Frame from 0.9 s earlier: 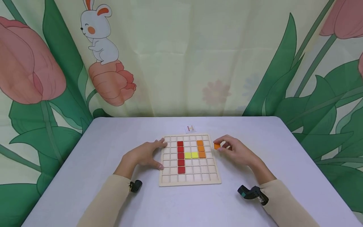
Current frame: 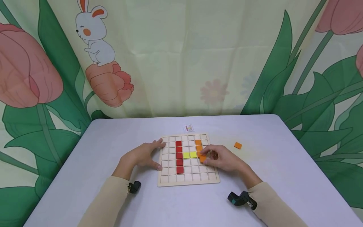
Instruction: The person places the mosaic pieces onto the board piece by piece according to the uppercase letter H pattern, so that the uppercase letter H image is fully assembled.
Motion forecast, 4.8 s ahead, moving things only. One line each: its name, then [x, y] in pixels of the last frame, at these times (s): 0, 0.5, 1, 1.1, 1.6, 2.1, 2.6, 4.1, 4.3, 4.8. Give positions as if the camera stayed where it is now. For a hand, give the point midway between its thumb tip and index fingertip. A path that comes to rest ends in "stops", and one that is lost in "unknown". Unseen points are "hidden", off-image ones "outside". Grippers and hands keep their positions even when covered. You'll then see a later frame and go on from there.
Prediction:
orange square mosaic tile: [238, 146] [238, 146] [238, 146] [238, 146] [238, 146] [238, 145] [238, 146] [221, 145] [216, 150] [207, 155]
right hand: [203, 160] [203, 161] [207, 154] [209, 153] [223, 149] [235, 145] [239, 144] [221, 146] [216, 150] [209, 158]

